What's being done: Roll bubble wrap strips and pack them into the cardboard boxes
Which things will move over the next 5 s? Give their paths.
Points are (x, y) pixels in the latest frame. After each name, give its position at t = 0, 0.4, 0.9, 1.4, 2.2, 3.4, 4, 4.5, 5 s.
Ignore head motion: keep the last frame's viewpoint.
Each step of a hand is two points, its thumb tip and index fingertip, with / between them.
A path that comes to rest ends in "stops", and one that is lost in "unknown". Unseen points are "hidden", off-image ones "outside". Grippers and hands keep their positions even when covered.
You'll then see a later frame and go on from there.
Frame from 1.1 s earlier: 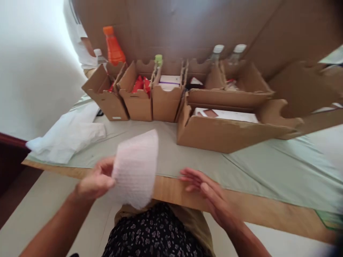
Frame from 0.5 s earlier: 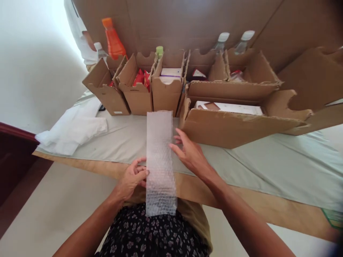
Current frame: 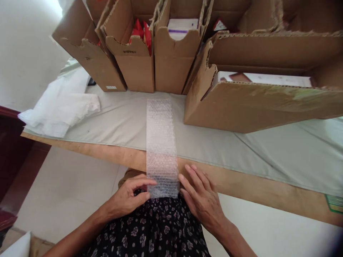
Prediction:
bubble wrap strip: (162, 148) (161, 143) (163, 140) (162, 142) (166, 140) (164, 158) (162, 152) (166, 171) (172, 172)
left hand: (152, 194)/(157, 185) (150, 189)/(155, 177) (150, 171)/(150, 178) (154, 173)/(160, 172) (154, 169)/(156, 162) (157, 169)/(160, 159) (144, 162)/(144, 151) (166, 175)/(169, 161) (167, 174)/(172, 168)
right hand: (187, 186)/(176, 176) (175, 172)/(171, 164) (173, 181)/(166, 174) (170, 179)/(167, 169) (173, 165)/(166, 161) (176, 167)/(168, 163) (174, 160)/(167, 153) (175, 178)/(172, 159) (180, 175)/(173, 170)

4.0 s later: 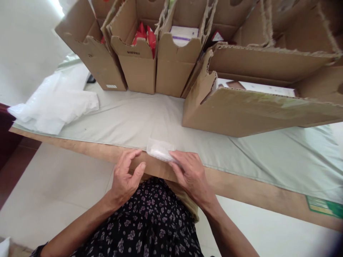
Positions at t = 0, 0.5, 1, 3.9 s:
bubble wrap strip: (161, 152) (165, 171) (171, 172) (198, 102)
cardboard box with white carton: (255, 94) (255, 94) (255, 94) (326, 93)
left hand: (143, 162)/(143, 151) (165, 175)/(167, 161) (166, 174)/(171, 169) (195, 137)/(191, 106)
right hand: (172, 161)/(166, 153) (173, 178)/(171, 160) (179, 175)/(171, 170) (323, 162)/(331, 138)

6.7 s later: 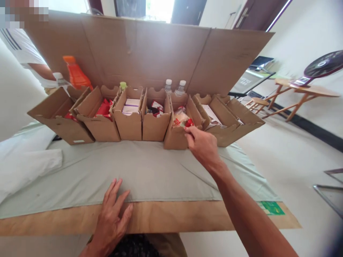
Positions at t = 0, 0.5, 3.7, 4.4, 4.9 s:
bubble wrap strip: hidden hidden (94, 230) (124, 200) hidden
bubble wrap strip: hidden hidden hidden (2, 163) (82, 194)
cardboard box with red snack bag: (182, 123) (168, 144) stops
left hand: (127, 204)/(130, 194) (134, 222)/(136, 202) outside outside (94, 195)/(103, 191)
right hand: (188, 135)/(185, 134) (249, 228)/(241, 217) (103, 217)/(108, 204) (125, 195)/(130, 192) unknown

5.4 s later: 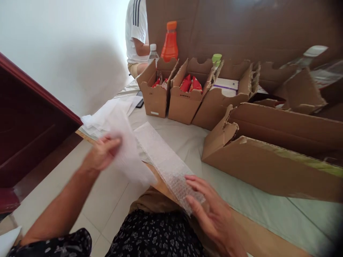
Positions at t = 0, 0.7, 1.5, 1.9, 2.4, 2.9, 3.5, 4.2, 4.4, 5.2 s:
bubble wrap strip: (167, 164) (167, 167) (183, 168) (178, 160) (179, 161) (179, 160) (179, 164) (177, 170) (176, 168) (172, 192)
right hand: (188, 195)/(182, 183) (204, 189)/(199, 188) (198, 218)/(190, 208) (192, 205)/(189, 193) (188, 197)/(180, 195) (188, 194)/(181, 188) (189, 190)/(183, 186) (189, 192)/(186, 181) (188, 187)/(182, 180) (190, 193)/(183, 186)

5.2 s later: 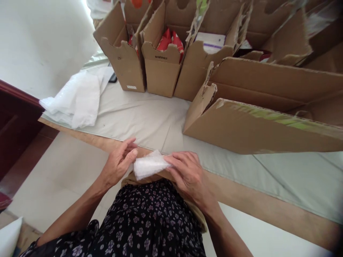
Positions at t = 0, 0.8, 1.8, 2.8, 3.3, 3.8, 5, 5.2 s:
bubble wrap strip: (151, 166) (176, 178) (319, 23) hidden (292, 146) stops
cardboard box with red snack bag: (260, 111) (260, 111) (260, 111) (260, 111) (255, 115) (292, 128) (308, 128) (306, 130)
left hand: (136, 149)/(137, 140) (176, 183)/(182, 177) (261, 51)/(261, 32) unknown
right hand: (169, 164)/(163, 158) (192, 187)/(193, 161) (207, 162)/(201, 154) (215, 166)/(207, 159) (298, 142)/(295, 136) (326, 188)/(325, 166) outside outside

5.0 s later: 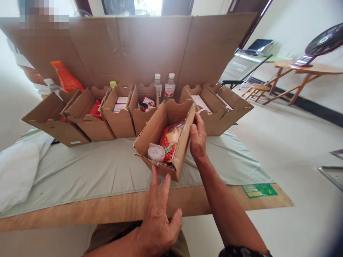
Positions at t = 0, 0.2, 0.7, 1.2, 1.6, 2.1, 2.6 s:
cardboard box with red snack bag: (167, 139) (167, 140) (172, 140) (181, 135) (177, 115) (174, 108) (174, 108)
cardboard box with dark red packets: (145, 107) (145, 107) (145, 107) (145, 107) (145, 107) (145, 107) (142, 115)
left hand: (173, 208)/(167, 176) (175, 204)/(173, 173) (173, 209)/(182, 185) (179, 196)/(186, 173) (182, 157)/(183, 140) (137, 185)/(141, 172) (125, 190)/(128, 181)
right hand: (190, 127)/(191, 114) (186, 131)/(185, 119) (191, 142)/(185, 134) unknown

